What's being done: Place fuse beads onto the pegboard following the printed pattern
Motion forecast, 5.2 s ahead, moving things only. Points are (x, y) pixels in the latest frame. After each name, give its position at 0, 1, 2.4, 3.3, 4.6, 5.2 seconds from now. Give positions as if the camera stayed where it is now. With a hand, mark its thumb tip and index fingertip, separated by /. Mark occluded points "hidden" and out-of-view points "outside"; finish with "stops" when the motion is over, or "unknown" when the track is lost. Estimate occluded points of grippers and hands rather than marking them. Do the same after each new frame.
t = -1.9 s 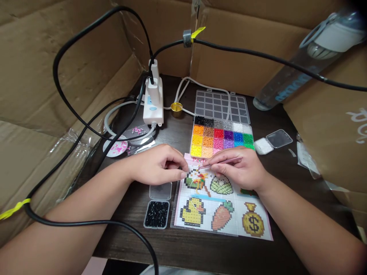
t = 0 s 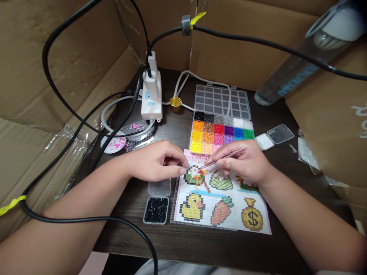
pink tweezers: (222, 158) (231, 140) (230, 141) (226, 154) (222, 161) (224, 159)
right hand: (212, 164)/(210, 163) (220, 140)/(217, 142) (220, 142)/(218, 144) (216, 160)/(215, 158) (211, 170)/(209, 168) (213, 167)/(211, 165)

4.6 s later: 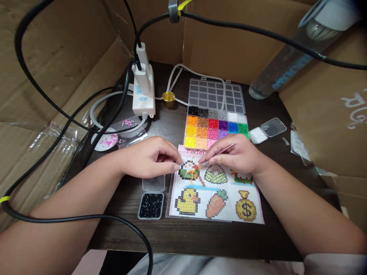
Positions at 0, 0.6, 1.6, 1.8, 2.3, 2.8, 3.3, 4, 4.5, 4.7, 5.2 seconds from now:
pink tweezers: (215, 156) (217, 153) (245, 156) stops
right hand: (205, 164)/(202, 162) (207, 161)/(204, 160) (235, 158)/(235, 158) stops

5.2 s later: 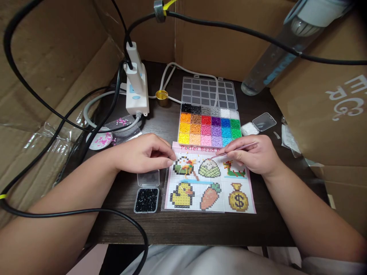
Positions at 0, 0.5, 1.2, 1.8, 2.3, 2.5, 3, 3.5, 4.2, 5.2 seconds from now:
pink tweezers: (235, 150) (235, 150) (235, 150) (226, 153) (227, 162) (227, 163) (216, 157) (215, 153) (211, 157) (210, 159)
clear square pegboard: (194, 179) (194, 179) (194, 179) (194, 179) (191, 183) (192, 183) (191, 183) (192, 183) (186, 190) (186, 190)
right hand: (224, 153)/(224, 153) (224, 153)/(223, 154) (223, 152)/(223, 154) (216, 154)/(213, 153) (223, 170)/(215, 174) (226, 172)/(216, 179) (202, 161)/(200, 162) (203, 161)/(204, 159) (201, 166)/(199, 163) (204, 168)/(203, 167)

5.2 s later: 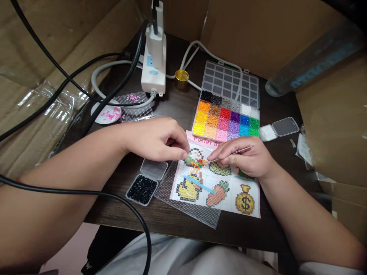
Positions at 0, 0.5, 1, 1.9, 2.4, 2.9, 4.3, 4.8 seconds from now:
pink tweezers: (228, 154) (228, 155) (229, 155) (231, 155) (228, 151) (229, 152) (229, 150) (248, 149)
right hand: (219, 163)/(219, 161) (220, 164)/(220, 163) (221, 163)/(220, 161) (223, 163)/(222, 161) (222, 162)/(218, 163) (222, 163)/(217, 165) (221, 163)/(218, 162) (238, 153)/(236, 152)

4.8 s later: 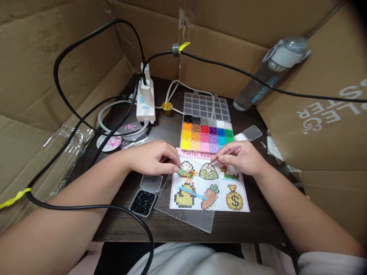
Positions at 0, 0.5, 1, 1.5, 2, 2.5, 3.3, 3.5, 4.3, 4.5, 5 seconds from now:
pink tweezers: (224, 155) (254, 167) (234, 198) (231, 181) (259, 161) (253, 144) (237, 201) (238, 203) (242, 216) stops
clear square pegboard: (188, 192) (189, 193) (187, 192) (190, 185) (192, 184) stops
left hand: (180, 172)/(180, 173) (179, 172)/(180, 173) (178, 171)/(180, 172) (177, 169)/(176, 170) (176, 167)/(177, 169) (177, 165)/(179, 168) (177, 166)/(178, 167) stops
right hand: (216, 159)/(216, 159) (249, 153)/(248, 171) (221, 179)/(221, 198) (217, 163)/(221, 178) (254, 141)/(253, 158) (264, 133)/(254, 140) (212, 218)/(224, 202) (214, 214)/(226, 208) (219, 217)/(227, 222) stops

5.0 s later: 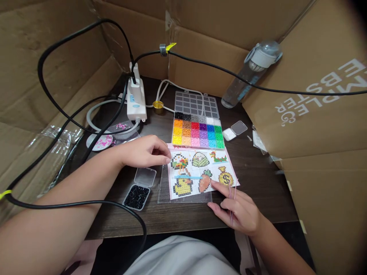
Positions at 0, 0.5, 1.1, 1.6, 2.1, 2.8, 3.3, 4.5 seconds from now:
pink tweezers: (232, 203) (234, 195) (231, 195) (227, 193) (225, 192) (226, 199) (216, 211) (261, 147)
clear square pegboard: (185, 177) (186, 177) (183, 179) (181, 176) (180, 173) (181, 174) (177, 176) (177, 178)
left hand: (171, 162)/(170, 165) (171, 162)/(170, 165) (171, 158)/(166, 164) (169, 157)/(166, 161) (168, 150)/(168, 156) (169, 153)/(164, 156) (169, 154)/(167, 156) (172, 144)/(168, 151)
right hand: (212, 206)/(220, 211) (215, 204)/(224, 202) (211, 204)/(224, 200) (210, 200)/(222, 201) (209, 197)/(214, 197) (210, 196)/(214, 199) (203, 205)/(203, 208) (296, 148)/(256, 137)

